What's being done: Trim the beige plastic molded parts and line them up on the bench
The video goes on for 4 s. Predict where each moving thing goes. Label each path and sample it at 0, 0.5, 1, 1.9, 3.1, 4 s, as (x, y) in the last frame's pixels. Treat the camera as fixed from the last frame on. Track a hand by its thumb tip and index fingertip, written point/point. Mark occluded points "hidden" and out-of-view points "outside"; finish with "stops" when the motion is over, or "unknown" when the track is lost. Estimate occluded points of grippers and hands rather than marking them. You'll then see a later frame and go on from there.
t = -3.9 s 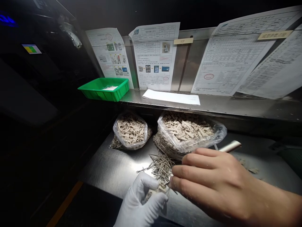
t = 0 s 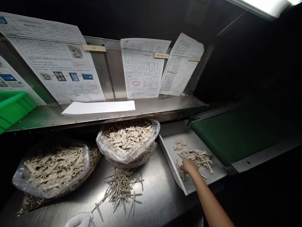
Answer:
white-handled trimming knife: hidden hidden hidden (147, 192) (126, 202) (117, 202)
beige plastic molded part: hidden hidden (160, 148) hidden (110, 212) (107, 202)
beige plastic molded part: hidden hidden (162, 167) hidden (122, 210) outside
thin beige plastic runner: hidden hidden (164, 161) (132, 216) (115, 193) hidden
right hand: (181, 164)/(183, 162) (170, 148)/(172, 145) (158, 170)/(163, 162) (133, 197)/(131, 199) (123, 192)/(128, 202) (116, 205)/(107, 183)

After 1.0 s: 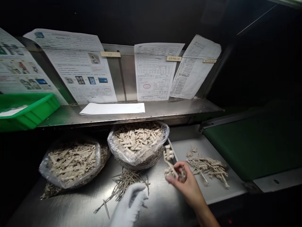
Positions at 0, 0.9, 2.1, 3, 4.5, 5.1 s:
white-handled trimming knife: hidden (154, 199) (132, 206) (124, 206) (116, 223) (114, 224)
beige plastic molded part: (168, 153) hidden (117, 214) (115, 204) (115, 216) (110, 226)
beige plastic molded part: (170, 174) hidden (128, 214) outside hidden hidden
thin beige plastic runner: (172, 167) (137, 221) (122, 195) hidden hidden hidden
left hand: (144, 188)/(143, 189) (131, 211)/(134, 209) (128, 201)/(130, 214) (109, 199)/(120, 198) (115, 213)/(123, 204) outside
right hand: (165, 176)/(171, 169) (139, 202)/(137, 204) (130, 195)/(134, 206) (123, 209)/(115, 184) (117, 223)/(109, 192) (117, 225)/(105, 206)

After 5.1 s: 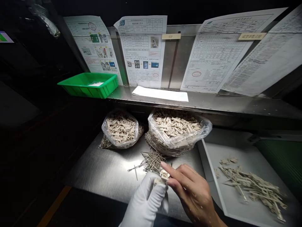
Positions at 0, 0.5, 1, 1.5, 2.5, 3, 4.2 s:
white-handled trimming knife: (169, 178) (166, 178) (164, 177) (170, 177) (167, 178) (183, 180) (180, 175)
beige plastic molded part: (162, 178) (158, 185) (158, 182) (162, 181) (157, 177) stops
left hand: (164, 179)/(164, 195) (161, 185)/(161, 194) (161, 183)/(161, 195) (156, 170)/(160, 201) (160, 173)/(163, 188) (157, 180)/(160, 182) (160, 178)/(163, 188)
right hand: (170, 180)/(162, 163) (168, 184)/(162, 164) (167, 183)/(161, 165) (170, 183)/(162, 161) (170, 181)/(158, 166) (169, 179)/(174, 183) (171, 177)/(176, 177)

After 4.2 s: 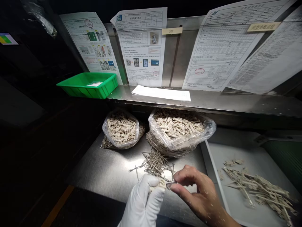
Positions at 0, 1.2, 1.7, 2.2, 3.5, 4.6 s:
white-handled trimming knife: (182, 183) (182, 184) (213, 165) (182, 186) hidden (186, 175)
beige plastic molded part: (158, 185) (156, 184) (158, 186) (157, 204) (155, 183) (159, 183)
left hand: (160, 185)/(164, 195) (159, 181)/(157, 199) (160, 184)/(159, 200) (151, 177)/(163, 213) (159, 182)/(158, 185) (162, 186)/(163, 183)
right hand: (171, 185)/(177, 184) (173, 186)/(175, 182) (189, 169)/(176, 163) (165, 183)/(159, 179) (169, 186)/(161, 169) (174, 176)/(172, 184)

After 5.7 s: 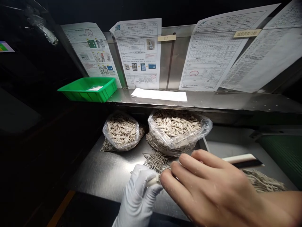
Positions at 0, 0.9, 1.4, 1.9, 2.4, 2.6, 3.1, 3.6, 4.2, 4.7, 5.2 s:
white-handled trimming knife: (226, 161) (174, 181) (181, 185) (171, 180) (177, 182) (171, 178) (181, 175) hidden hidden hidden (173, 180)
beige plastic molded part: (155, 180) (154, 186) (154, 189) (155, 178) hidden hidden hidden hidden hidden hidden hidden
beige plastic molded part: hidden hidden hidden hidden hidden hidden (161, 167) (162, 174) (161, 176) (159, 173) (161, 174)
left hand: (159, 180)/(162, 185) (153, 184)/(160, 175) (155, 184)/(167, 188) (152, 178)/(160, 173) (131, 141)/(126, 129) (137, 143)/(137, 132) (162, 167)/(165, 166) (163, 172)/(166, 164) (161, 172)/(165, 164) (158, 169)/(158, 175) (161, 166)/(164, 178)
right hand: (175, 176)/(176, 187) (169, 178)/(172, 182) (164, 181)/(172, 189) (174, 188)/(167, 192) (167, 176)/(168, 179) (163, 174)/(157, 171) (169, 172)/(171, 170) (169, 186)/(159, 160) (168, 185)/(159, 166) (167, 182)/(158, 165) (166, 186)/(159, 160)

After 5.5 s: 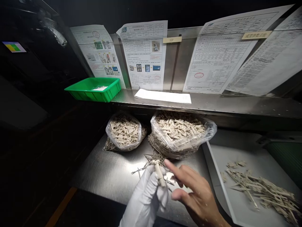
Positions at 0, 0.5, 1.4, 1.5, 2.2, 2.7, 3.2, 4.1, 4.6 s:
white-handled trimming knife: (175, 180) (173, 185) hidden hidden (192, 180) hidden hidden (185, 180) (183, 190)
beige plastic molded part: (159, 174) (164, 191) (161, 181) (161, 181) (160, 183) (163, 182) (162, 191) (156, 186) (153, 197)
left hand: (158, 168)/(164, 173) (178, 184)/(170, 186) (163, 182)/(161, 192) (163, 184)/(160, 191) (161, 183)/(161, 191) (162, 178)/(163, 197) (163, 181)/(160, 209) (160, 184)/(161, 190) (154, 194)/(162, 206)
right hand: (173, 192)/(166, 161) (170, 192)/(158, 172) (169, 183)/(160, 165) (169, 183)/(161, 164) (168, 181)/(161, 166) (171, 183)/(162, 163) (173, 184)/(161, 167) (167, 176)/(162, 176) (161, 191)/(157, 196)

